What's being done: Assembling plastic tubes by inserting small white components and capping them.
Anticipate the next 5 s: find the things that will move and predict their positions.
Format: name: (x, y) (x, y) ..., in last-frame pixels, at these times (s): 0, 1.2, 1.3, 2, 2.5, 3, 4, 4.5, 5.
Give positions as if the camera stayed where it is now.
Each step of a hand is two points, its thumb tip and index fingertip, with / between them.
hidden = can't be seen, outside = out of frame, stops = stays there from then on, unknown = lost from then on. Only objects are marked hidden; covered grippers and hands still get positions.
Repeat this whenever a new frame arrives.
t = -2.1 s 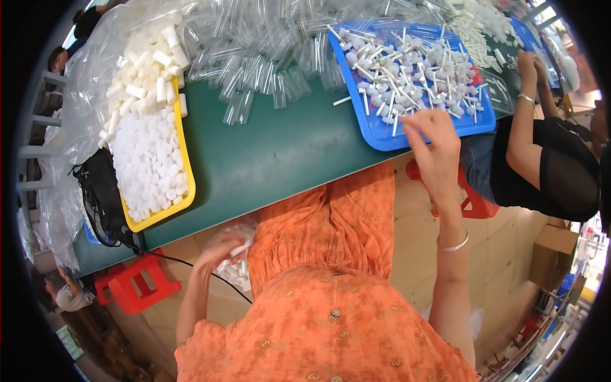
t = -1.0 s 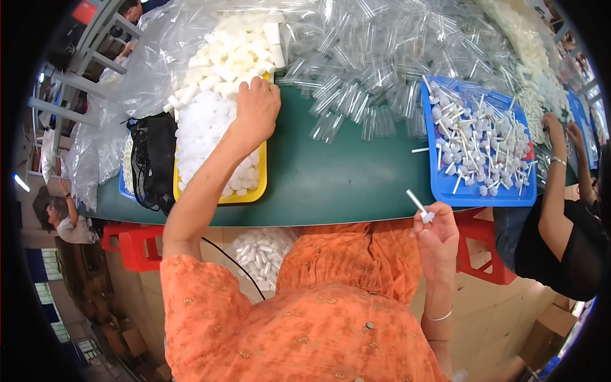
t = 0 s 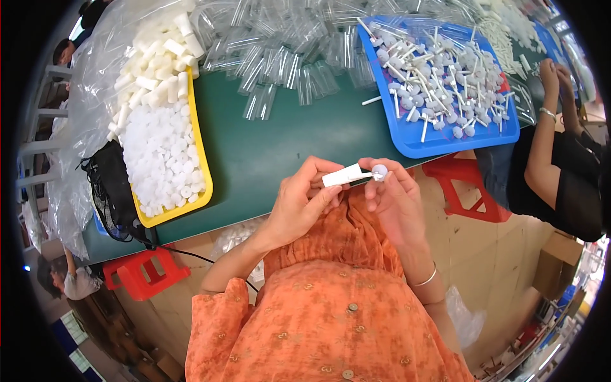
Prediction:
white cap with stick: (373, 174) (369, 185) (366, 191) (367, 187) (357, 188) (366, 181) (386, 165) (372, 182) (358, 197)
white foam cylinder: (342, 176) (347, 187) (343, 191) (344, 184) (338, 187) (338, 171) (364, 160) (353, 178) (341, 198)
clear plastic tube: (265, 102) (265, 102) (265, 102) (265, 102) (265, 102) (265, 102) (312, 145) (333, 182) (338, 198)
left hand: (336, 184)/(339, 174) (337, 206)/(349, 182) (327, 199)/(343, 177) (330, 191)/(335, 173) (338, 194)/(343, 179) (302, 143)/(308, 126) (305, 158)/(310, 134) (335, 194)/(344, 174) (347, 206)/(355, 194)
right hand: (392, 172)/(375, 160) (378, 187)/(367, 174) (376, 192)/(368, 177) (380, 186)/(366, 174) (360, 198)/(361, 176) (350, 182)/(351, 173) (371, 164)/(365, 150) (364, 183)/(357, 169) (361, 207)/(358, 189)

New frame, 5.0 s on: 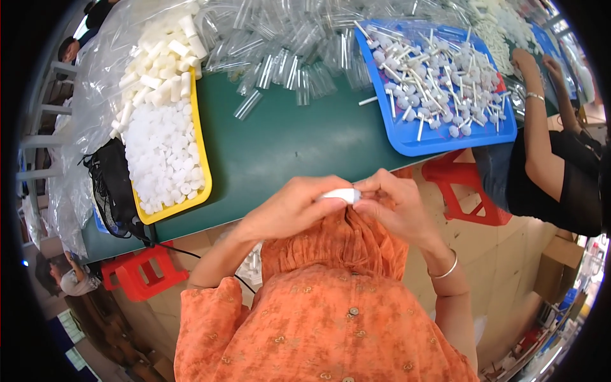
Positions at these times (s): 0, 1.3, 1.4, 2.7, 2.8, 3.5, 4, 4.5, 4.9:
white foam cylinder: (339, 197) (361, 203) (360, 205) (355, 224) (357, 227) hidden hidden hidden hidden
clear plastic tube: (335, 197) (362, 201) (360, 203) (355, 222) (356, 224) hidden hidden hidden hidden
white cap with stick: hidden hidden hidden hidden hidden hidden hidden (366, 156) (367, 172)
white foam cylinder: (186, 85) (186, 85) (186, 85) (186, 85) (186, 85) (186, 85) (186, 85) (187, 81) (269, 124)
left hand: (344, 204)/(352, 193) (350, 189)/(364, 189) (349, 189)/(364, 189) (348, 207)/(362, 213) (355, 212)/(368, 218) (242, 254)/(234, 253) (257, 132)/(255, 130) (182, 86)/(177, 79) (267, 135)/(269, 122)
right hand: (359, 206)/(355, 188) (369, 193)/(354, 210) (369, 194)/(354, 212) (355, 234)/(361, 197) (361, 238)/(362, 203) (446, 135)/(446, 127) (427, 106)/(426, 98) (372, 150)/(376, 144) (381, 174)/(375, 146)

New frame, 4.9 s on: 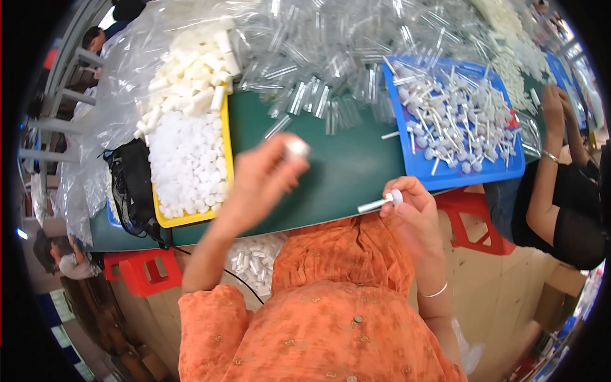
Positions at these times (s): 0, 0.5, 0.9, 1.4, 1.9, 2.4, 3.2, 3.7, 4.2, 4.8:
white cap with stick: (384, 202) (392, 205) (385, 210) (384, 213) hidden hidden hidden (384, 214) (378, 240) (373, 217)
white foam cylinder: (296, 149) (367, 202) (368, 208) (365, 211) (357, 211) (379, 199) (372, 210) (365, 214) (368, 238) (371, 227)
clear plastic tube: (277, 128) (277, 128) (277, 128) (277, 128) (277, 128) (323, 169) (353, 206) (364, 214) (367, 239) (371, 229)
left hand: (295, 160)/(297, 148) (358, 204)/(368, 196) (347, 205)/(367, 199) (359, 218)/(375, 197) (352, 212)/(364, 189) (318, 181)/(311, 171) (361, 217)/(364, 199) (352, 222)/(361, 214) (367, 236)/(367, 237) (371, 225)/(377, 225)
right hand: (396, 205)/(392, 178) (401, 203)/(393, 197) (392, 210)/(390, 201) (382, 211)/(387, 210) (368, 217)/(372, 205) (384, 208)/(382, 192) (383, 216)/(380, 204) (378, 227)/(381, 207) (377, 245)/(372, 236) (379, 230)/(360, 234)

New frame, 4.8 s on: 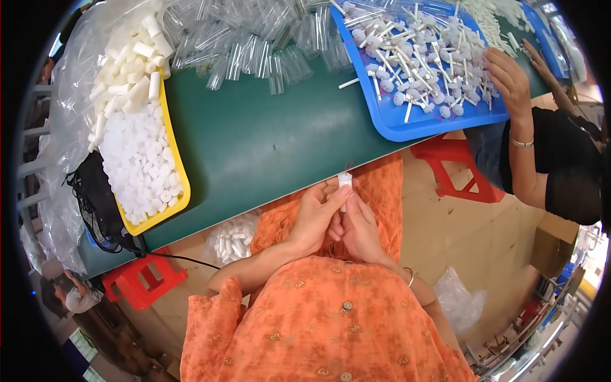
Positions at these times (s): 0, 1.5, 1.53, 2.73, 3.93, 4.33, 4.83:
white cap with stick: (345, 178) (334, 178) (335, 179) (327, 201) hidden hidden hidden
white foam cylinder: (345, 189) (338, 195) (338, 198) (330, 223) hidden hidden hidden
clear plastic tube: (345, 192) (338, 194) (338, 197) (330, 221) hidden hidden hidden
white cap with stick: hidden hidden hidden hidden (413, 85) (390, 131) (361, 154)
left hand: (344, 187)/(351, 186) (329, 180)/(344, 180) (328, 181)/(341, 179) (323, 212)/(340, 213) (362, 89)/(391, 65) (363, 131)/(365, 129) (340, 154)/(337, 162)
right hand: (354, 192)/(333, 199) (349, 185)/(336, 205) (348, 187)/(336, 206) (332, 235)/(330, 197) (416, 94)/(422, 82) (390, 142)/(400, 123) (369, 169)/(360, 146)

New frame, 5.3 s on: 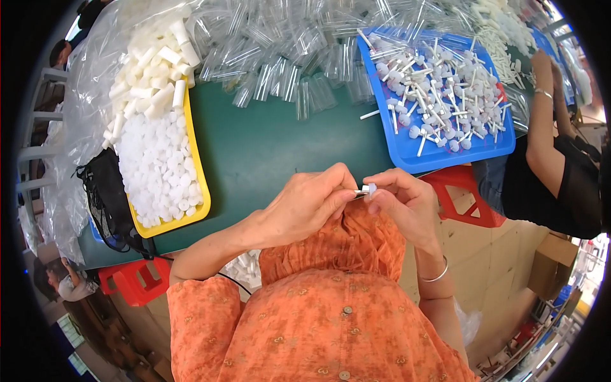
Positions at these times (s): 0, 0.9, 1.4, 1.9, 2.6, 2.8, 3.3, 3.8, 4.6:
white cap with stick: (366, 190) (365, 196) (376, 189) (367, 190) (369, 198) (359, 205) (380, 199) (367, 215) (349, 229)
white foam cylinder: hidden (177, 87) (296, 153) (348, 191) (346, 190) (338, 197) (357, 192) (347, 214) (341, 243)
clear plastic tube: hidden hidden hidden hidden hidden hidden (333, 199) (333, 214) (341, 243)
left hand: (351, 193)/(346, 195) (184, 95)/(171, 101) (284, 166)/(274, 154) (327, 192)/(337, 182) (316, 144)/(308, 144) (299, 104)/(284, 107) (335, 209)/(347, 190) (336, 224)/(341, 201) (342, 236)/(344, 240)
right hand: (373, 195)/(366, 184) (377, 202)/(374, 184) (391, 187)/(379, 174) (380, 186)/(366, 175) (353, 200)/(356, 188) (345, 205)/(344, 192) (363, 202)/(359, 185) (356, 220)/(351, 207) (355, 233)/(356, 223)

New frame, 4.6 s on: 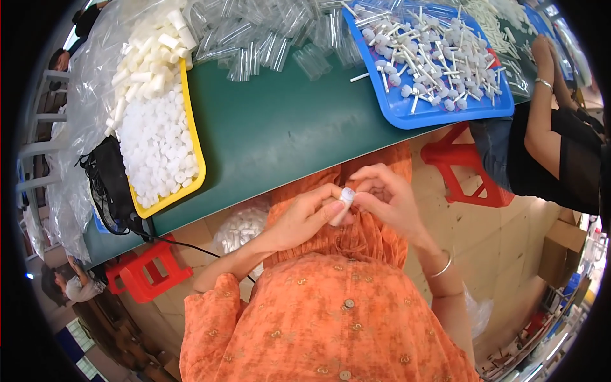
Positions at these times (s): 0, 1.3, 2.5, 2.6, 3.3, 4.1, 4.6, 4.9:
white cap with stick: (347, 195) (349, 168) (353, 188) (353, 188) hidden hidden hidden hidden
white foam cylinder: (340, 210) (350, 186) (351, 209) (349, 210) hidden hidden hidden hidden
clear plastic tube: (340, 210) (350, 185) (351, 208) (349, 209) hidden hidden hidden hidden
white cap with stick: (416, 99) (416, 99) (416, 99) (416, 99) (418, 100) (453, 100) (371, 144) (357, 155)
white foam cylinder: hidden hidden hidden hidden hidden (184, 82) (333, 156) (335, 161)
left hand: (341, 202)/(344, 208) (341, 172)/(358, 174) (343, 187)/(357, 193) (344, 188)/(358, 194) (247, 239)/(238, 229) (192, 93)/(184, 88) (323, 164)/(330, 150) (329, 170)/(331, 156)
right hand: (354, 198)/(354, 187) (358, 175)/(347, 193) (350, 225)/(356, 181) (348, 223)/(356, 180) (429, 91)/(426, 82) (453, 102)/(451, 84) (383, 146)/(373, 139) (363, 158)/(358, 147)

